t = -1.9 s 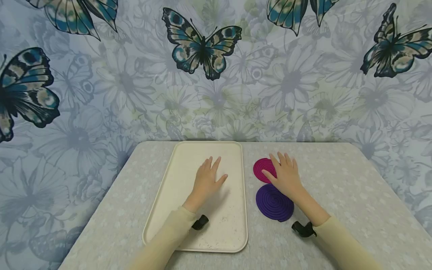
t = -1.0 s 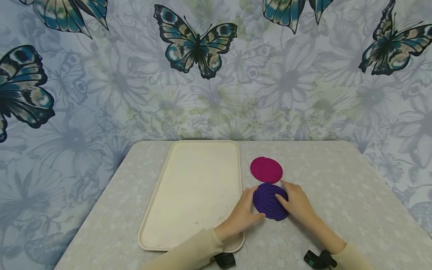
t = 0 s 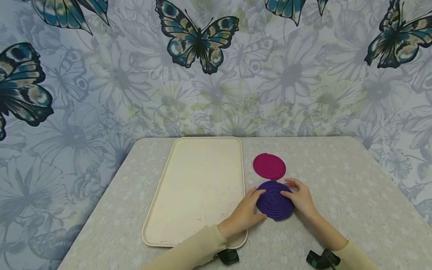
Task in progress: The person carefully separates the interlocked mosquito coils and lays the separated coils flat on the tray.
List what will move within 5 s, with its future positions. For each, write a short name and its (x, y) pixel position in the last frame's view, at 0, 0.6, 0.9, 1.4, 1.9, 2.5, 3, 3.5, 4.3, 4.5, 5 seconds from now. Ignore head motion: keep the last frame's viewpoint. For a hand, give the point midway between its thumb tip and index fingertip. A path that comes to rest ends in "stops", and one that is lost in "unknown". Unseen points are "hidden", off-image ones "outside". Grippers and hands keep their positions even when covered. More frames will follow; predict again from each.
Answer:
purple mosquito coil: (275, 200) (266, 177) (254, 158) (245, 149) (242, 147) (241, 144) (240, 144) (240, 144) (240, 139) stops
purple mosquito coil: (276, 200) (268, 177) (256, 158) (246, 150) (243, 147) (243, 144) (242, 144) (242, 144) (243, 137) stops
left hand: (260, 202) (248, 174) (236, 156) (230, 153) (234, 150) (233, 149) (230, 147) (231, 148) (225, 149) (224, 149) (221, 148)
right hand: (277, 186) (269, 163) (260, 146) (253, 142) (245, 143) (240, 146) (239, 148) (240, 149) (248, 144) (243, 142) (252, 144)

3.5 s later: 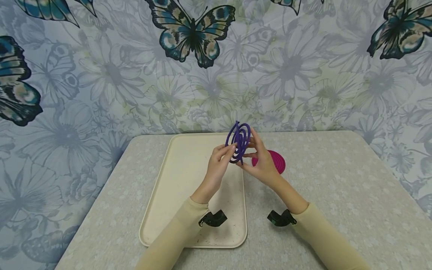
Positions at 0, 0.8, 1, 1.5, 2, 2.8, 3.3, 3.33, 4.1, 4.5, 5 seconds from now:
purple mosquito coil: (238, 142) (238, 137) (237, 137) (237, 137) (236, 145) (238, 143) (239, 142) (239, 142) (246, 155) (245, 156) (236, 145)
purple mosquito coil: (241, 142) (241, 134) (240, 137) (242, 134) (239, 144) (244, 140) (246, 140) (246, 140) (249, 157) (247, 158) (241, 147)
left hand: (229, 146) (223, 147) (222, 148) (218, 147) (215, 142) (225, 146) (224, 143) (224, 144) (228, 153) (227, 154) (219, 143)
right hand: (239, 147) (247, 141) (242, 140) (251, 142) (244, 149) (249, 145) (252, 144) (252, 144) (250, 144) stops

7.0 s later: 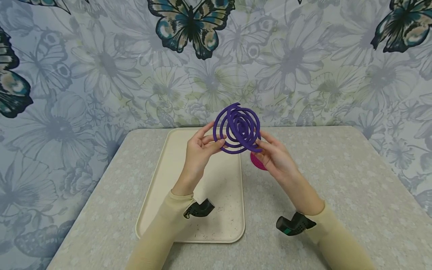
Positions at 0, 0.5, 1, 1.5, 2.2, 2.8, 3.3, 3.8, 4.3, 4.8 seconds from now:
purple mosquito coil: (236, 130) (237, 130) (237, 131) (240, 138) (239, 141) (238, 143) (233, 136) (227, 132) (217, 127) (204, 128)
purple mosquito coil: (243, 128) (245, 129) (243, 131) (242, 139) (241, 142) (241, 144) (237, 138) (239, 136) (247, 131) (248, 132)
left hand: (213, 131) (214, 131) (213, 132) (216, 135) (215, 136) (214, 136) (210, 133) (203, 129) (195, 126) (184, 126)
right hand: (250, 136) (252, 134) (252, 129) (253, 137) (255, 133) (255, 137) (252, 137) (254, 136) (261, 129) (262, 129)

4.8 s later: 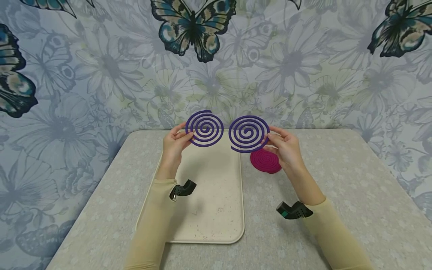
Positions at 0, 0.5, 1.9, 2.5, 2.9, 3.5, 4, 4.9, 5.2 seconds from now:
purple mosquito coil: (205, 129) (195, 139) (190, 150) stops
purple mosquito coil: (248, 133) (246, 135) (218, 146) stops
left hand: (185, 128) (178, 139) (165, 147) (165, 145) (164, 144) (185, 143) (243, 152) (252, 157) (249, 155)
right hand: (262, 130) (259, 132) (229, 145) (226, 145) (234, 145) (262, 146) (276, 151) stops

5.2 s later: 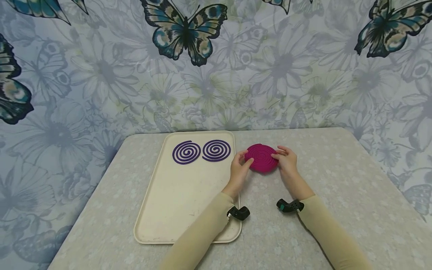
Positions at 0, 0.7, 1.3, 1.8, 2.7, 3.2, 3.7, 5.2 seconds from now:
pink mosquito coil: (261, 158) (244, 149) (236, 150) (236, 145) (234, 142) (234, 144) (233, 144) (235, 147)
pink mosquito coil: (262, 158) (245, 149) (237, 150) (237, 145) (236, 142) (235, 144) (234, 144) (237, 147)
left hand: (244, 155) (226, 153) (227, 155) (228, 153) (232, 154) (231, 156) (231, 158) (233, 160)
right hand: (269, 150) (252, 142) (244, 145) (239, 142) (236, 146) (233, 149) (235, 150) (238, 149)

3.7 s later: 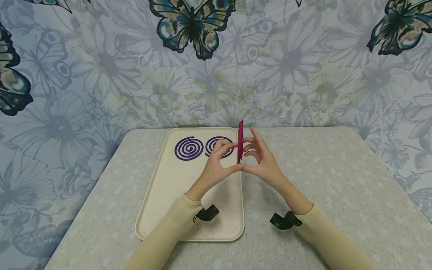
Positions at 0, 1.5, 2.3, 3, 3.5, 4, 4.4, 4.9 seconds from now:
pink mosquito coil: (240, 142) (243, 144) (242, 145) (241, 141) (240, 141) (241, 142) (237, 150) (238, 145)
left hand: (235, 155) (238, 158) (236, 156) (235, 155) (235, 155) (234, 158) (235, 167) (233, 158)

